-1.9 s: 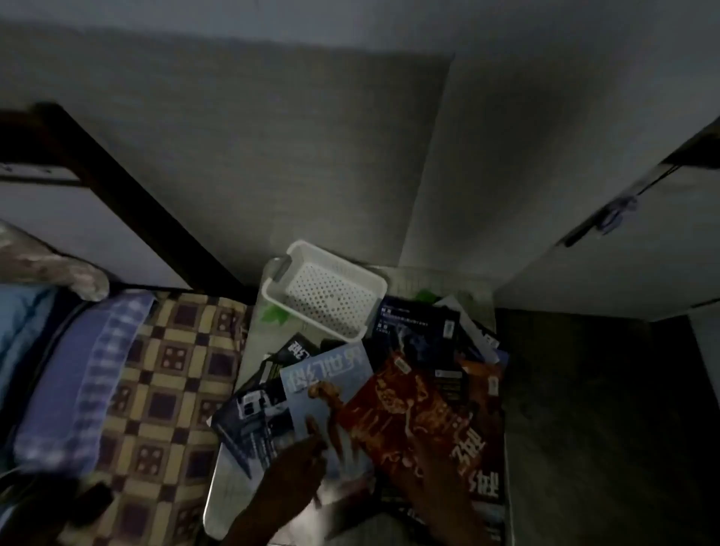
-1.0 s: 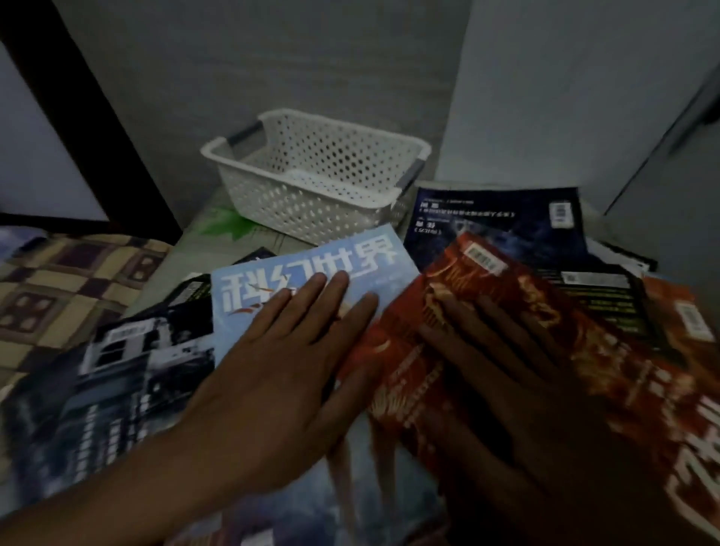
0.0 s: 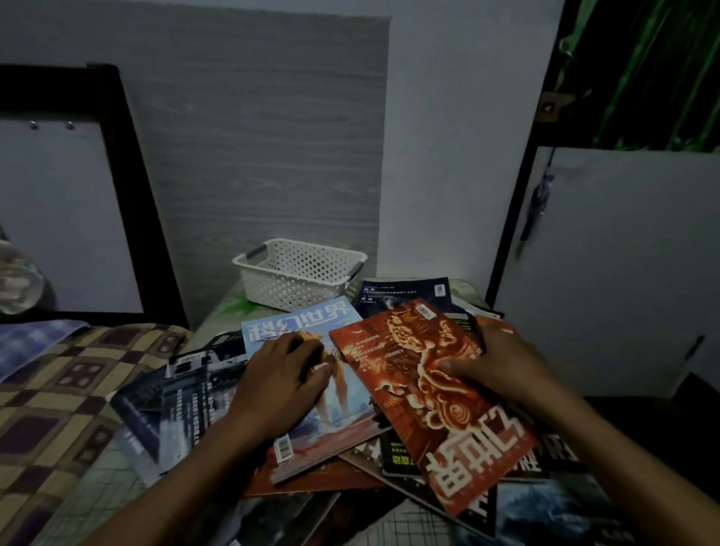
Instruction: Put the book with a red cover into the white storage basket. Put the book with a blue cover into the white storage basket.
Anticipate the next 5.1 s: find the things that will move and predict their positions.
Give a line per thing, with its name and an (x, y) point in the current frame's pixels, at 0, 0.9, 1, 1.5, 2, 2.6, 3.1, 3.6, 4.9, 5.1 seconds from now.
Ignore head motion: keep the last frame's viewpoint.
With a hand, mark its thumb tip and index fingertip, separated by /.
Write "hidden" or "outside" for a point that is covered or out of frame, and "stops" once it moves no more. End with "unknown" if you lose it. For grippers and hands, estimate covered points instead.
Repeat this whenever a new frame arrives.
red magazine with ornate gold art: (433, 400) (318, 176) (322, 162) (313, 228) (323, 228) (316, 224) (316, 224) (316, 224) hidden hidden
light blue magazine with robot: (318, 388) (318, 388) (318, 388) (318, 388) (318, 388) (321, 382) (298, 240) (287, 173) (310, 222) (310, 222)
purple magazine with eye-shaped tower: (202, 400) (202, 400) (202, 400) (202, 400) (202, 400) (202, 400) (202, 400) (202, 400) (269, 389) (260, 400)
left hand: (329, 363)/(323, 350) (248, 202)/(258, 199) (258, 187)/(264, 186) (282, 234)/(281, 230) (292, 237)/(283, 225) (281, 326)/(269, 313) (224, 224)/(222, 196) (232, 175)/(223, 164) (271, 356)/(259, 339) (264, 354)/(246, 347)
right hand: (431, 361)/(454, 337) (362, 194)/(365, 193) (350, 194)/(347, 190) (344, 232)/(340, 233) (350, 235)/(366, 226) (352, 349)/(368, 347) (360, 252)/(352, 237) (341, 181)/(346, 178) (338, 356)/(352, 356) (342, 384)/(357, 373)

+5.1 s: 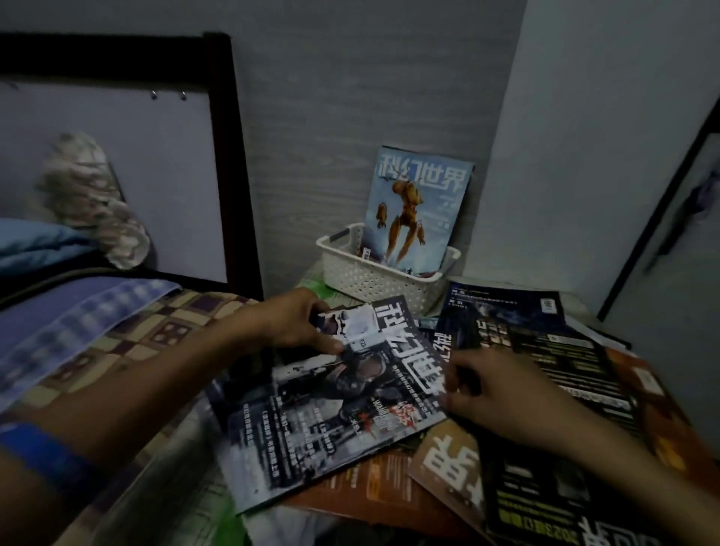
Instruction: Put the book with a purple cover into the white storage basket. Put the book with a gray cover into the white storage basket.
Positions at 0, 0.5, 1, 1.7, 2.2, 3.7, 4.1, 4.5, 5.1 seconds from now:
purple magazine with eye-shaped tower: (338, 400) (463, 233) (424, 310) (403, 185) (411, 219) hidden hidden hidden hidden
gray magazine with spired structure: hidden (369, 313) (369, 313) (369, 313) (369, 313) (398, 228) (381, 205) (404, 197) (411, 220)
left hand: (345, 348)/(326, 337) (422, 295)/(430, 274) (357, 295)/(375, 269) (349, 184)/(357, 177) (365, 215)/(351, 199) (288, 199)/(304, 195) (307, 221)/(308, 208) (354, 200)/(356, 193) (348, 225)/(349, 210)
right hand: (434, 401)/(452, 392) (415, 258)/(395, 253) (464, 307)/(468, 283) (446, 197)/(446, 200) (459, 228)/(461, 222) (434, 274)/(436, 273) (448, 216)/(446, 221) (443, 204)/(447, 206) (452, 246)/(454, 242)

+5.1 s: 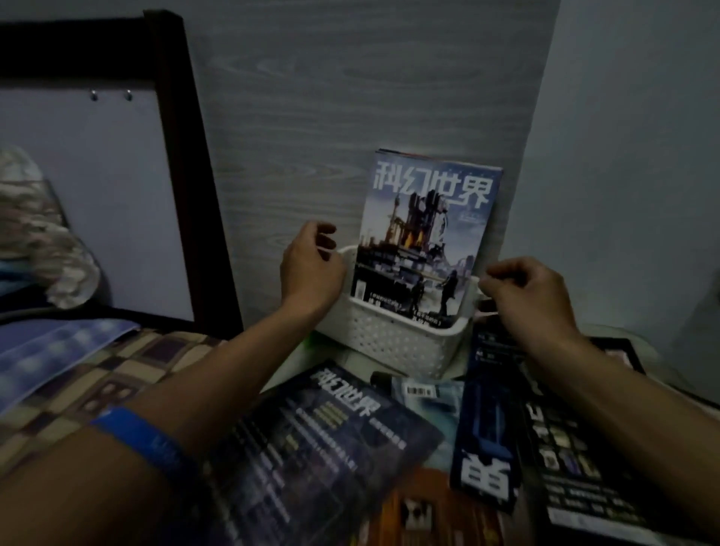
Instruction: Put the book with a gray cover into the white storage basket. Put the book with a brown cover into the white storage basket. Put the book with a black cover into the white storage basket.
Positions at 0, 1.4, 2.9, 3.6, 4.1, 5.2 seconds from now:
brown magazine with desert planet: (315, 462) (362, 358) (425, 237) stops
black magazine with pale figure: (585, 473) (585, 473) (585, 473) (613, 535) (531, 291) (403, 210)
left hand: (337, 251)/(338, 230) (256, 383)/(275, 308) (358, 287)/(361, 263) outside/(620, 526) (442, 345)/(468, 344) (336, 214)/(338, 213)
right hand: (480, 278)/(484, 273) (461, 432)/(441, 397) (496, 319)/(500, 312) outside outside/(712, 465) (455, 236)/(459, 231)

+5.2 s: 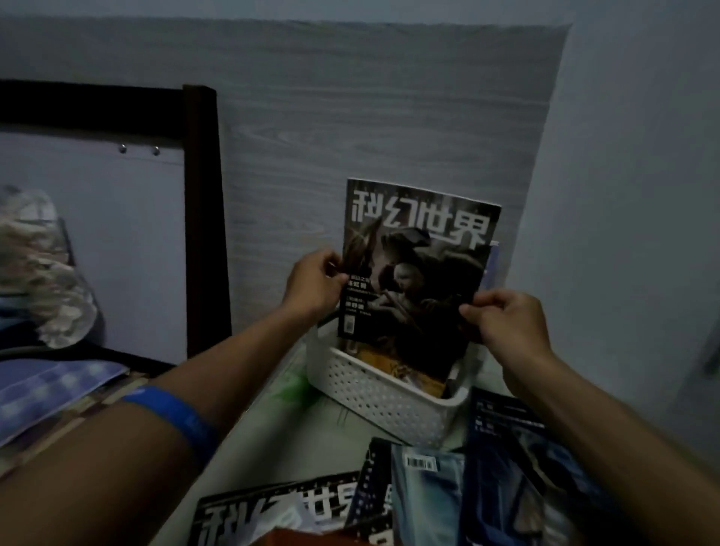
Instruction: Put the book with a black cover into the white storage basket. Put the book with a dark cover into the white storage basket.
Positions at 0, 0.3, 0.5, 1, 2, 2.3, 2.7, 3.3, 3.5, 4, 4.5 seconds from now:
black magazine with pale figure: (411, 281) (418, 309) (441, 316) (441, 316) (441, 316) (441, 316) (441, 316) (441, 316) (441, 316) hidden hidden
dark magazine with red and amber art: outside outside outside outside outside outside (478, 519) (439, 218) (424, 278) (421, 306) (421, 306)
dark blue magazine with diagonal streak: (523, 473) (523, 473) (523, 473) (523, 473) (523, 473) (523, 473) (523, 473) (523, 473) (523, 473) (523, 473) (576, 527)
left hand: (343, 274)/(345, 274) (354, 306)/(347, 306) (357, 313)/(350, 305) outside/(545, 524) outside outside/(429, 541) (313, 493)/(327, 492) (345, 217)/(347, 203) (353, 269)/(358, 266) (363, 320)/(352, 294) outside/(537, 510)
right hand: (458, 305)/(461, 301) (459, 338)/(469, 331) (485, 351)/(502, 345) outside outside outside (639, 545)/(625, 528) (519, 249)/(508, 239) (487, 295)/(483, 291) (522, 368)/(516, 362) outside

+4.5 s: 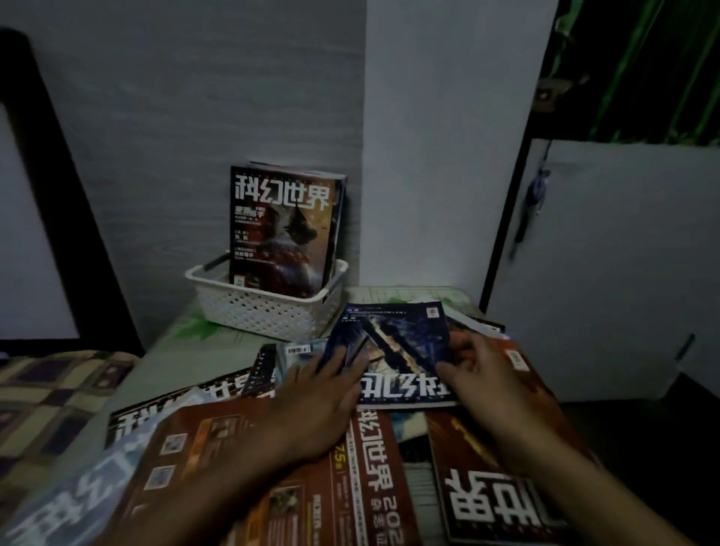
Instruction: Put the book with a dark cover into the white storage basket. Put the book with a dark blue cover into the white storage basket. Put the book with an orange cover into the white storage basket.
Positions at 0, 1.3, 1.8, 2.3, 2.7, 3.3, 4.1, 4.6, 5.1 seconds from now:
dark blue magazine with diagonal streak: (390, 352) (281, 320) (231, 168) (289, 234) (280, 235) (280, 235) hidden hidden hidden
orange-backed magazine with white shells on front: (276, 478) (276, 478) (276, 478) (276, 478) (276, 478) (301, 491) (254, 294) (238, 213) (275, 230)
left hand: (362, 386)/(369, 351) (207, 321)/(215, 290) (169, 225)/(159, 200) (241, 252)/(237, 251) (231, 264)/(222, 242) (275, 516)/(298, 417) (165, 336)/(166, 319) (162, 271)/(147, 256) (226, 249)/(224, 245)
right hand: (429, 358)/(438, 345) (350, 322)/(336, 320) (312, 201)/(313, 200) (326, 247)/(329, 246) (331, 277)/(334, 265) (339, 480)/(343, 391) (345, 256)/(334, 233) (311, 240)/(316, 239) (317, 247)/(323, 248)

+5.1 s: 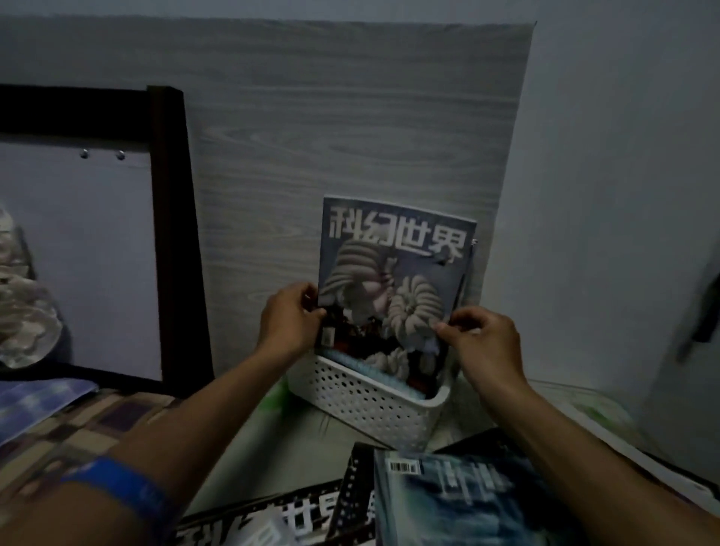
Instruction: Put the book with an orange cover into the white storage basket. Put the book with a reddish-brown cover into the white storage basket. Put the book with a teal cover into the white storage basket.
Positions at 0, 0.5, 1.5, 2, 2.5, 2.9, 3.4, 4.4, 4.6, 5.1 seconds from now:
orange-backed magazine with white shells on front: (388, 298) (404, 305) (404, 305) (404, 305) (404, 305) hidden hidden hidden hidden hidden
reddish-brown magazine with golden dragon: outside outside outside outside (459, 511) (442, 305) (393, 293) (399, 311) stops
teal magazine with icy landscape: (467, 501) (467, 501) (467, 501) (467, 501) (467, 501) (467, 501) (467, 501) outside outside outside
left hand: (323, 310)/(323, 305) (324, 336)/(319, 313) outside outside (327, 492)/(341, 470) (300, 316)/(314, 292) (327, 287)/(332, 276) outside outside outside
right hand: (434, 322)/(441, 325) (461, 361)/(466, 363) outside outside (583, 530)/(561, 477) (521, 367)/(522, 342) (434, 326)/(439, 315) outside outside outside

